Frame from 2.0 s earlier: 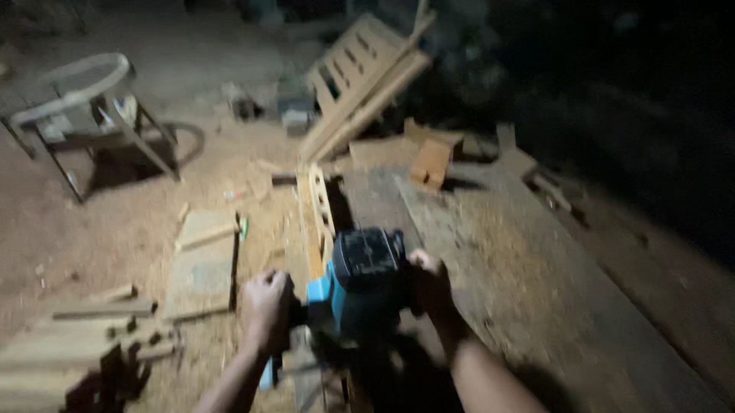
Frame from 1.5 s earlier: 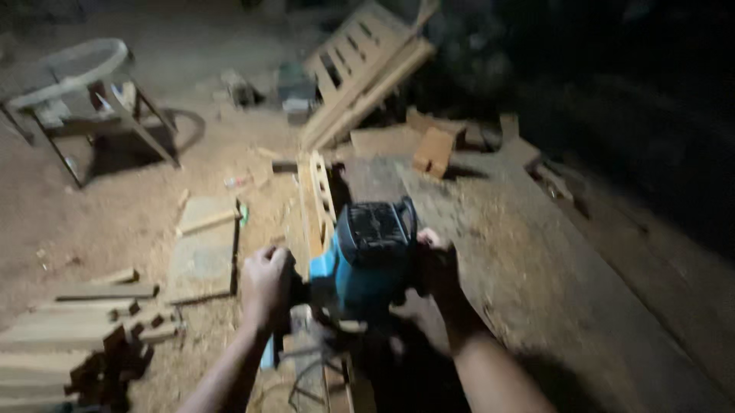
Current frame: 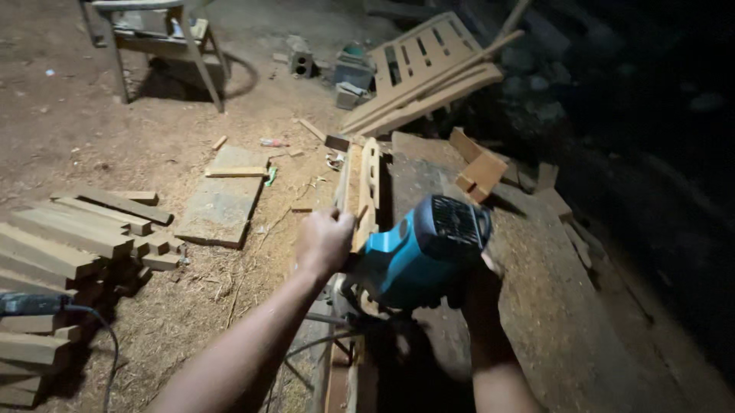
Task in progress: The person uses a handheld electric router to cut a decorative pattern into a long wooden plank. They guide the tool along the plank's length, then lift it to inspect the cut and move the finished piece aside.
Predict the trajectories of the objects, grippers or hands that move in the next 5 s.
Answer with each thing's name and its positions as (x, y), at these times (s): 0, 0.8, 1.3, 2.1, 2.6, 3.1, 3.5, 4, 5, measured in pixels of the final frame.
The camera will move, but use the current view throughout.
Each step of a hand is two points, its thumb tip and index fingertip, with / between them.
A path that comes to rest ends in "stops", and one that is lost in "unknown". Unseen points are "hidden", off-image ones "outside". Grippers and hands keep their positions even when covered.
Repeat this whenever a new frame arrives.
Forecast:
blue and black electric router: (413, 259) (411, 267) (412, 268) (415, 252) (410, 267) (403, 257) (408, 262) (410, 265) (404, 273)
left hand: (345, 217)/(342, 226) (343, 221)/(340, 230) (344, 223)/(340, 233) (344, 218)/(340, 232) (342, 227)/(339, 230) (341, 228)/(337, 235) (340, 230)/(334, 238) (344, 230)/(339, 231) (340, 225)/(336, 238)
right hand: (477, 253)/(467, 268) (474, 259)/(461, 269) (471, 267)/(462, 278) (467, 260)/(460, 272) (469, 263)/(460, 265) (466, 259)/(452, 267) (466, 264)/(458, 271) (473, 266)/(466, 258) (464, 262)/(454, 266)

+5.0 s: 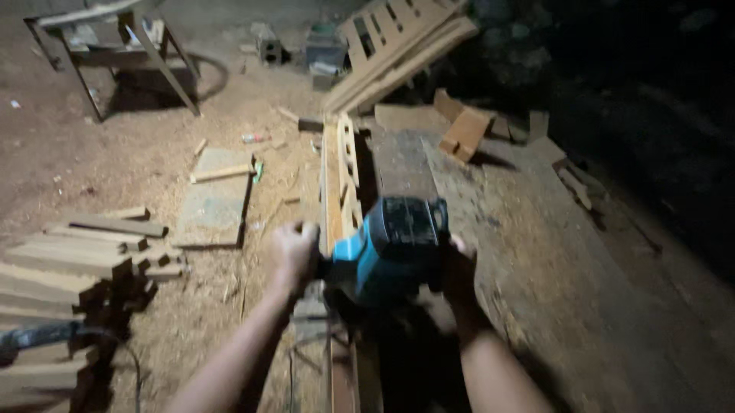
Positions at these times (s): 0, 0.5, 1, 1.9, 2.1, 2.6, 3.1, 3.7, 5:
blue and black electric router: (386, 257) (383, 258) (389, 244) (391, 249) (393, 245) (389, 241) (393, 261) (388, 249) (382, 253)
left hand: (310, 220)/(310, 233) (311, 227)/(309, 241) (315, 212)/(317, 226) (317, 216)/(315, 228) (321, 221)/(313, 231) (319, 215)/(311, 227) (326, 224)/(315, 224) (318, 218)/(313, 229) (313, 230)/(306, 238)
right hand: (446, 236)/(438, 241) (440, 239)/(434, 246) (451, 236)/(441, 246) (448, 232)/(443, 247) (452, 229)/(442, 247) (457, 286)/(456, 281) (454, 280)/(450, 276) (453, 236)/(440, 245) (445, 246)/(434, 252)

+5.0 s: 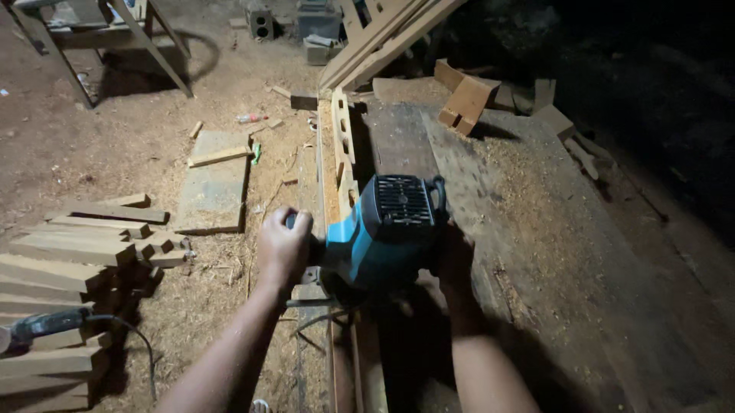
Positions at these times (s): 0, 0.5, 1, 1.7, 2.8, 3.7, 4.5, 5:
blue and black electric router: (380, 239) (390, 228) (390, 227) (387, 229) (384, 240) (391, 226) (389, 232) (389, 233)
left hand: (308, 218)/(302, 227) (312, 194)/(309, 204) (309, 201)/(304, 210) (305, 202)/(301, 216) (305, 211)/(299, 224) (307, 199)/(303, 214) stops
right hand: (446, 228)/(434, 234) (451, 226)/(443, 223) (458, 219)/(447, 228) (457, 211)/(441, 224) (448, 223)/(441, 234) (455, 215)/(445, 220) (456, 218)/(442, 225) (454, 219)/(440, 228)

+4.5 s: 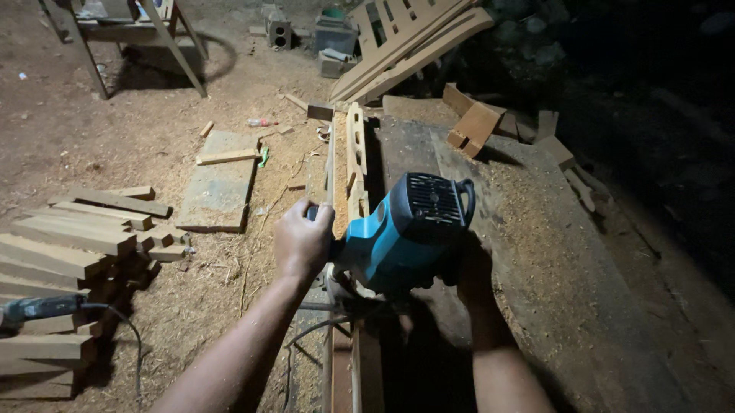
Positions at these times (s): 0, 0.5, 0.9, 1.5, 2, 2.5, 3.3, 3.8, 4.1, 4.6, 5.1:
blue and black electric router: (402, 240) (403, 240) (400, 239) (399, 246) (423, 233) (433, 226) (427, 225) (427, 222) (426, 228) (414, 229) (411, 251)
left hand: (327, 202)/(320, 216) (326, 205)/(319, 218) (325, 206)/(319, 221) (326, 210)/(317, 224) (334, 206)/(327, 213) (342, 200)/(334, 204) (343, 199)/(337, 203) (343, 187)/(334, 194) (356, 198)/(336, 204) (345, 210)/(330, 209) (343, 225)/(327, 219)
right hand: (467, 233)/(453, 238) (466, 233)/(451, 241) (466, 234)/(450, 243) (468, 240)/(455, 246) (494, 234)/(473, 217) (497, 223)/(476, 208) (488, 220)/(466, 218) (484, 221)/(464, 238) (491, 225)/(469, 224) (476, 226)/(452, 244) (470, 250)/(453, 254)

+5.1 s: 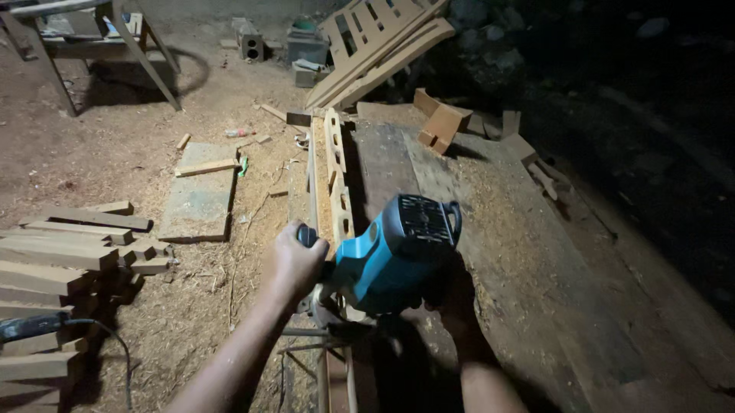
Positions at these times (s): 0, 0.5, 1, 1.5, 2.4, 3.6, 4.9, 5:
blue and black electric router: (390, 262) (382, 266) (376, 263) (376, 265) (375, 269) (376, 273) (383, 276) (383, 277)
left hand: (322, 240)/(306, 235) (318, 243)/(303, 248) (315, 242)/(302, 251) (303, 241)/(307, 252) (307, 242)/(310, 254) (309, 241)/(314, 256) (316, 245)/(316, 258) (309, 250)/(314, 264)

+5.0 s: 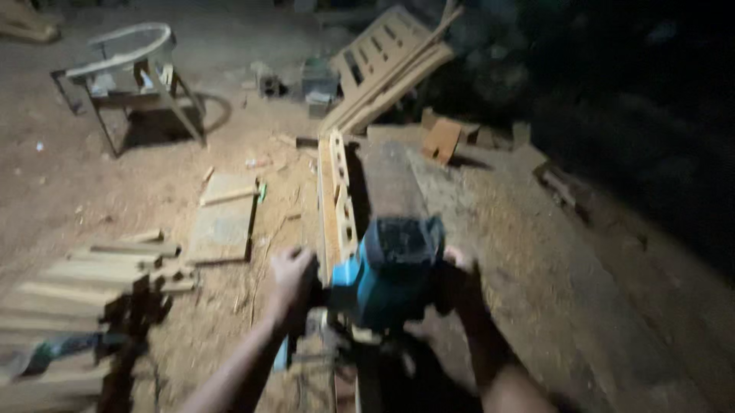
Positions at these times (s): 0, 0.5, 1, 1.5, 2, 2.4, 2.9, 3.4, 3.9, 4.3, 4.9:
blue and black electric router: (385, 276) (382, 280) (376, 270) (383, 264) (386, 268) (387, 272) (394, 265) (397, 258) (396, 268) stops
left hand: (310, 252)/(315, 266) (314, 258)/(313, 260) (310, 241)/(311, 250) (305, 237)/(302, 245) (304, 246)/(304, 253) (307, 247)/(302, 252) (311, 240)/(310, 244) (312, 234)/(309, 238) (310, 242)/(307, 246) stops
right hand: (443, 243)/(430, 251) (440, 239)/(427, 247) (440, 239)/(427, 247) (445, 249)/(436, 267) (441, 251)/(436, 264) (441, 253)/(434, 269) (462, 248)/(446, 251) (457, 238)/(447, 246) (453, 250)/(438, 255) (456, 249)/(447, 259) (450, 254)/(441, 260)

